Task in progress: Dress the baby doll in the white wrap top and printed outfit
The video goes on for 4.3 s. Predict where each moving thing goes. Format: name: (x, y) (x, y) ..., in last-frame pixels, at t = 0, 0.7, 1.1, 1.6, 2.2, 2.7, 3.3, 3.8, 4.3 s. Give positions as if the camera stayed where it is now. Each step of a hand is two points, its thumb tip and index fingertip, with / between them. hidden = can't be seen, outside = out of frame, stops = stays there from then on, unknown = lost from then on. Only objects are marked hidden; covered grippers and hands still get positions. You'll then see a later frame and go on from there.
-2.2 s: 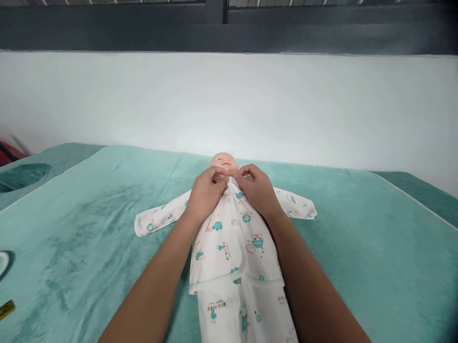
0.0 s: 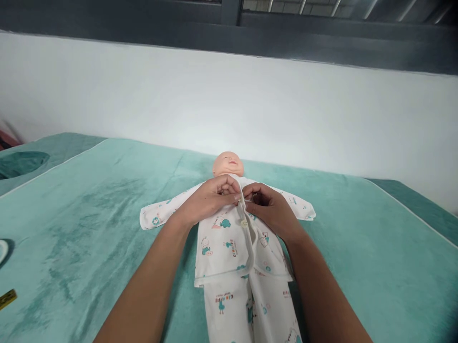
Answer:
left hand: (242, 196)/(240, 196) (236, 202)/(238, 196) (237, 198)/(235, 192) (244, 195)/(241, 193) (246, 230)/(242, 227) (250, 220)/(245, 221) (250, 222)/(248, 216) (253, 224)/(244, 217) (253, 229)/(248, 217)
right hand: (244, 203)/(244, 197) (240, 205)/(243, 195) (241, 202)/(244, 195) (245, 194)/(245, 197) (253, 239)/(258, 241) (252, 217)/(261, 232) (249, 219)/(254, 233) (251, 229)/(250, 228) (243, 231)/(252, 220)

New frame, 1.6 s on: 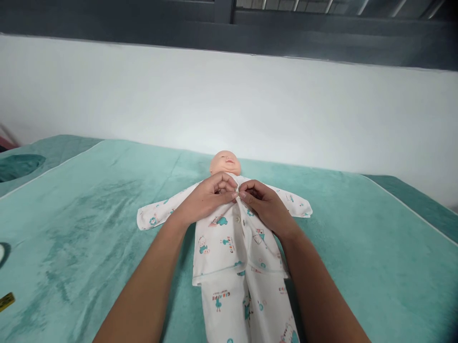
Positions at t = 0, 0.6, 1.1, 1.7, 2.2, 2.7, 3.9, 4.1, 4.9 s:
left hand: (239, 193)/(237, 191) (241, 228)/(237, 225) (245, 218)/(240, 219) (245, 220)/(243, 214) (248, 221)/(239, 214) (248, 226)/(243, 215) (241, 219)/(238, 213) (244, 215)/(240, 213) (198, 294)/(206, 271)
right hand: (241, 193)/(241, 196) (249, 237)/(254, 238) (247, 215)/(256, 230) (244, 217)/(250, 231) (246, 227)/(246, 226) (239, 229)/(247, 218) (244, 221)/(248, 217) (245, 219)/(249, 218) (280, 303)/(280, 283)

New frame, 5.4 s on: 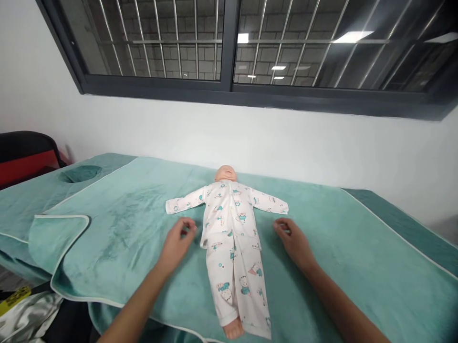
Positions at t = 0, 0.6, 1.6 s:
left hand: (193, 227)/(194, 226) (169, 204)/(170, 198) (217, 319)/(217, 301)
right hand: (276, 224)/(277, 224) (284, 198)/(284, 194) (259, 337)/(261, 308)

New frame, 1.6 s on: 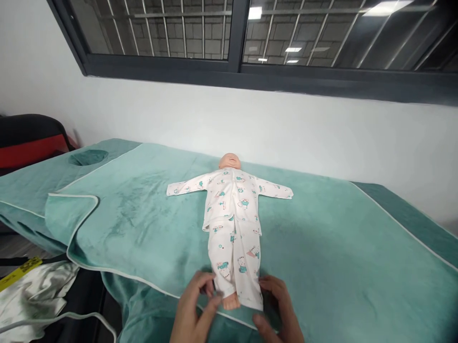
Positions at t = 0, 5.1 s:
crumpled white garment with pale prints: (34, 297) (142, 181)
left hand: (217, 293)/(217, 278) (142, 205)/(126, 191)
right hand: (255, 311)/(259, 287) (236, 228)/(256, 185)

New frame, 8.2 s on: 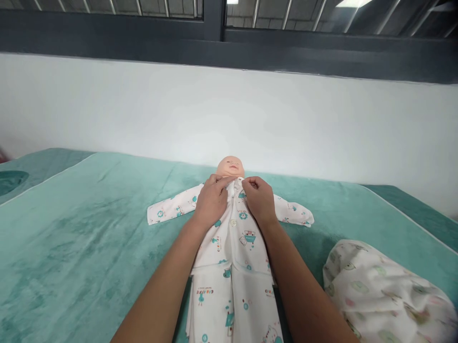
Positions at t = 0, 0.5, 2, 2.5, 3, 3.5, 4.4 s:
white baby shirt with teal prints: (233, 225) (235, 233) (234, 235) (234, 234) (231, 225) (233, 244) (236, 240)
left hand: (223, 189)/(237, 178) (228, 200)/(238, 201) (225, 202)/(238, 203) (227, 205)/(235, 204) (236, 230)/(240, 226) (238, 232)/(239, 228) (239, 225)/(241, 229)
right hand: (244, 182)/(243, 185) (253, 198)/(254, 201) (241, 206)/(241, 208) (251, 206)/(251, 209) (236, 231)/(253, 245) (249, 239)/(258, 243) (246, 224)/(246, 224)

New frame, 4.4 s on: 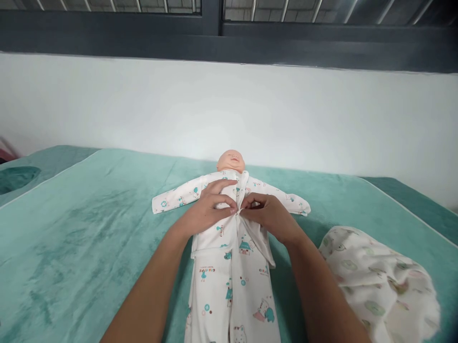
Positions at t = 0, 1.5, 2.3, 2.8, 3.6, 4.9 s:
white baby shirt with teal prints: (233, 221) (275, 217) (262, 205) (192, 220) (189, 222) (194, 224)
left hand: (237, 210)/(239, 215) (176, 188)/(175, 184) (196, 188)/(203, 180) (188, 183)/(196, 181) (188, 185)/(192, 187) (186, 195)/(186, 187)

